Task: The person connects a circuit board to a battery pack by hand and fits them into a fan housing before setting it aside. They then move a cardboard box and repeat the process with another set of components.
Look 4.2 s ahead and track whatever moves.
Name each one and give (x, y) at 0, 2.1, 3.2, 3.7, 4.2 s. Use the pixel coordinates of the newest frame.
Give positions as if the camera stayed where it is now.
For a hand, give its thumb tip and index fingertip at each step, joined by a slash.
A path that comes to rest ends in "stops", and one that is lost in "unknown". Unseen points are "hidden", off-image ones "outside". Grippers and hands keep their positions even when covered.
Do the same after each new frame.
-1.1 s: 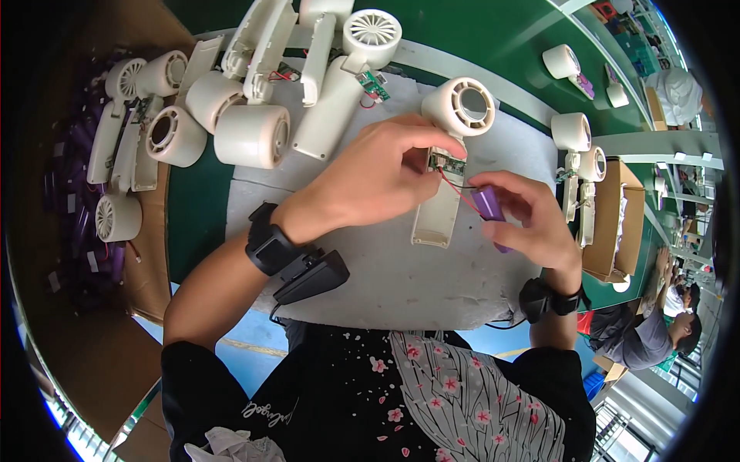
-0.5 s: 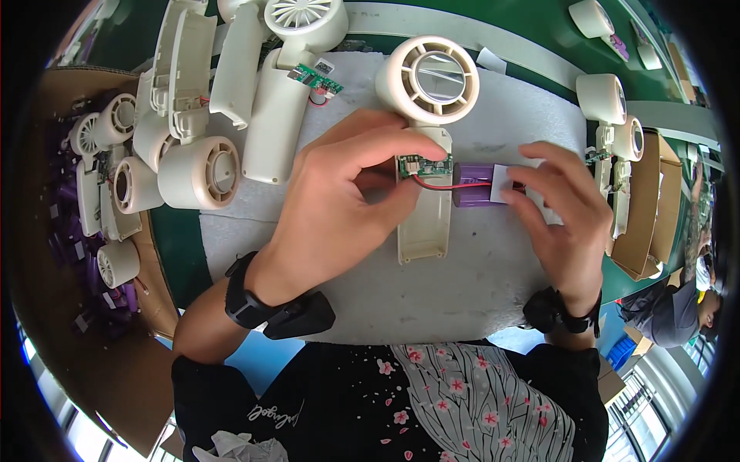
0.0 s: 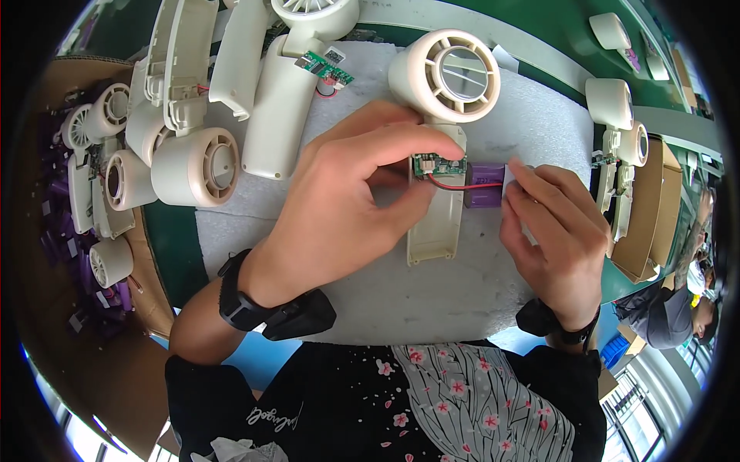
white fan housing: (441, 144) (462, 158) (461, 161) (452, 157) (448, 151)
purple battery pack: (488, 185) (521, 206) (533, 288) (459, 268) (451, 250)
green circuit board: (439, 166) (426, 160) (447, 167) stops
left hand: (416, 186)/(454, 150) (406, 179)/(439, 147) (417, 182)/(448, 153) (404, 182)/(446, 158) (404, 185)/(445, 158)
right hand: (516, 202)/(517, 188) (496, 205)/(491, 156) (505, 302)/(476, 192) (444, 270)/(442, 197) (451, 271)/(447, 223)

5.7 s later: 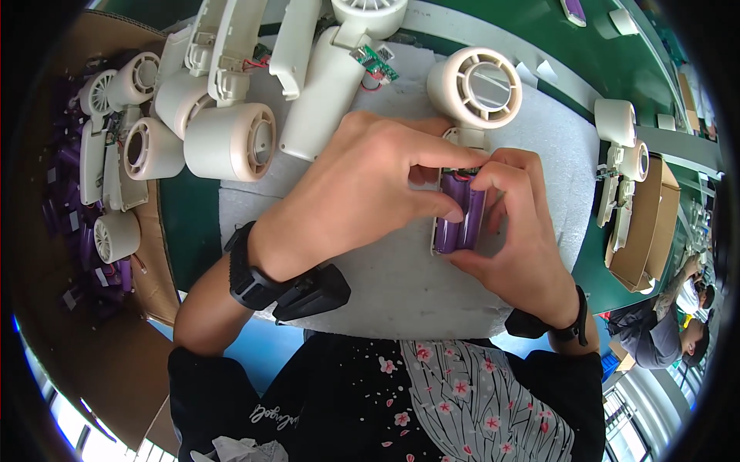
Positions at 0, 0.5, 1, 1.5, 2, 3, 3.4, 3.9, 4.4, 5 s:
white fan housing: (467, 139) (472, 141) (498, 134) outside stops
purple battery pack: (459, 213) (463, 213) (489, 200) (567, 9) stops
white fan housing: (335, 69) (335, 69) (335, 69) (345, 63) (542, 47) (497, 193) (492, 193) (492, 175) (488, 174) (504, 247)
green circuit board: (375, 64) (375, 64) (375, 64) (375, 64) (412, 113) (467, 202) (458, 210) (458, 200) (458, 207) hidden
purple battery pack: hidden hidden hidden hidden hidden hidden hidden hidden (82, 268) (563, 174)
white fan housing: (295, 40) (295, 40) (295, 40) (295, 40) (295, 40) (323, 8) (290, 36) (284, 69) stops
left hand: (448, 214)/(479, 161) (459, 218)/(488, 171) (465, 208)/(493, 161) (483, 204)/(451, 191) (511, 190)/(473, 178) (364, 91)/(363, 73) (332, 116)/(324, 87) (123, 253)/(108, 245) (86, 282)/(84, 271) (500, 252)/(522, 228)
right hand: (454, 249)/(474, 182) (467, 208)/(475, 188) (476, 248)/(477, 186) (424, 37)/outside (539, 61)/outside (493, 146)/(511, 84) (499, 163)/(513, 83) (500, 147)/(507, 73) (490, 154)/(505, 75) (506, 198)/(532, 158)

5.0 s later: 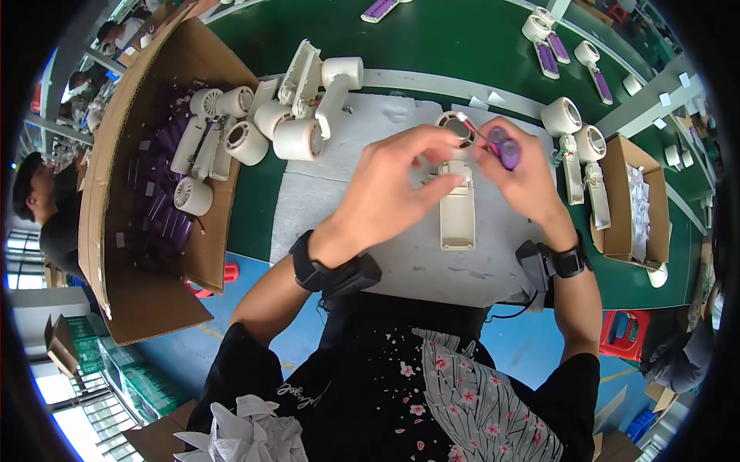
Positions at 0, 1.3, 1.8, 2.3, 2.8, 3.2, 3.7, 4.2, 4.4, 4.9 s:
white fan housing: (457, 185) (456, 152) stops
green circuit board: hidden (449, 183) (444, 165) (443, 174) (437, 166) (437, 165) (445, 155) (439, 164) stops
purple battery pack: (504, 148) (491, 197) (484, 202) (496, 189) (502, 176) (493, 180) (492, 176) (495, 182) stops
left hand: (457, 192)/(461, 166) (439, 191)/(450, 168) (422, 183)/(442, 179) (432, 185)/(451, 169) (431, 186)/(444, 169) (443, 181)/(447, 169) (444, 174)/(444, 173) (439, 181)/(453, 157) (437, 180)/(451, 158) (437, 174)/(447, 151)
right hand: (467, 173)/(480, 144) (462, 192)/(470, 180) (462, 198)/(461, 181) (463, 190)/(470, 174) (465, 180)/(471, 163) (459, 186)/(460, 174) (462, 178)/(461, 164) (461, 181)/(462, 175) stops

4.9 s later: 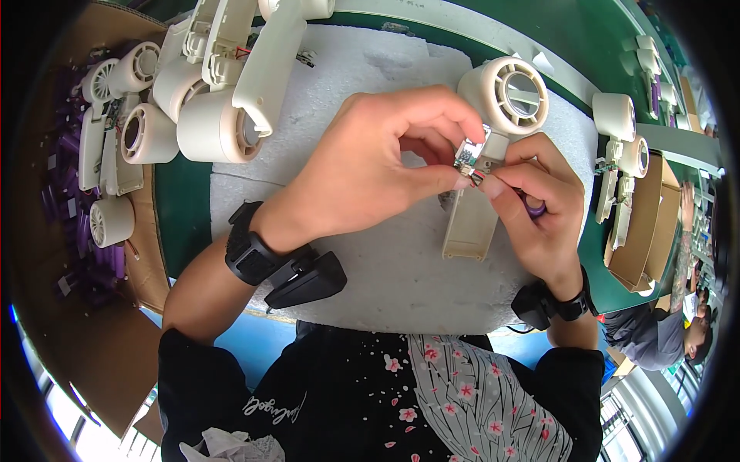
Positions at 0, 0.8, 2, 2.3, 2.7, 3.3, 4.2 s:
green circuit board: (468, 156) (488, 162) (494, 160) (493, 158) (491, 151) (488, 166) (485, 161)
purple battery pack: (533, 204) (521, 198) (523, 192) (524, 190) (532, 181) (535, 187) (536, 196)
right hand: (488, 184)/(490, 177) (481, 181)/(507, 143) (478, 174)/(496, 139) (480, 170)/(497, 136) (487, 166)/(506, 141) (495, 177)/(504, 157) (495, 170)/(505, 154)

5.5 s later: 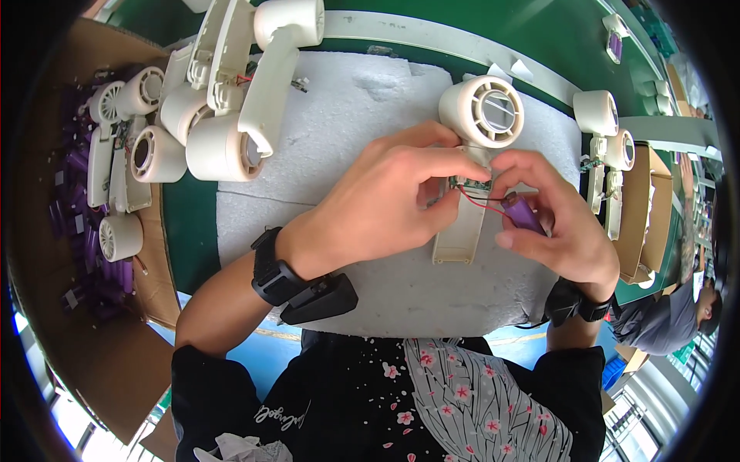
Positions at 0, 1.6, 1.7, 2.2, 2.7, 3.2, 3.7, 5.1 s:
white fan housing: (472, 164) (465, 160) (465, 161) (471, 165) (471, 169) (467, 166) (451, 144) (430, 134)
green circuit board: (472, 182) hidden hidden (480, 204) (479, 207) (478, 200) (462, 168) (432, 153)
purple battery pack: (523, 216) (519, 232) (519, 232) (517, 235) (516, 238) (520, 231) (507, 212) (480, 175)
right hand: (496, 238)/(498, 186) (490, 192)/(471, 168) (490, 193)/(471, 170) (489, 203)/(477, 183) (489, 208)/(479, 185) (490, 193)/(470, 178) (481, 211)/(458, 153) (488, 215)/(491, 196)

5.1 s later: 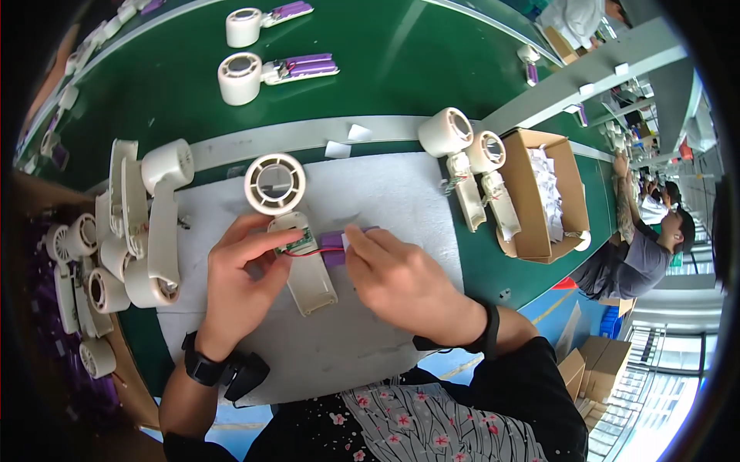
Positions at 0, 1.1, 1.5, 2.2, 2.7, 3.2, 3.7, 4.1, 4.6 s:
white fan housing: (289, 229) (275, 224) (277, 226) (305, 221) stops
green circuit board: (297, 243) (279, 233) (283, 235) (309, 233) (309, 235) (309, 236) (310, 234) (311, 235) (318, 236)
purple battery pack: (338, 247) (323, 247) (322, 252) (355, 245) (355, 245) (356, 244) (354, 284) (361, 282) (340, 302)
white adhesive backing paper: (346, 241) hidden hidden (365, 239) (433, 174) hidden hidden hidden hidden
left hand: (281, 261)/(296, 231) (267, 254)/(277, 224) (268, 254)/(282, 221) (293, 249)/(315, 222) stops
right hand: (366, 273)/(362, 257) (349, 261)/(345, 246) (345, 260)/(346, 241) (408, 219)/(412, 207) (452, 168)/(443, 173) (358, 261)/(338, 227) (385, 308)/(330, 233) (400, 322)/(337, 236) (373, 324)/(324, 269)

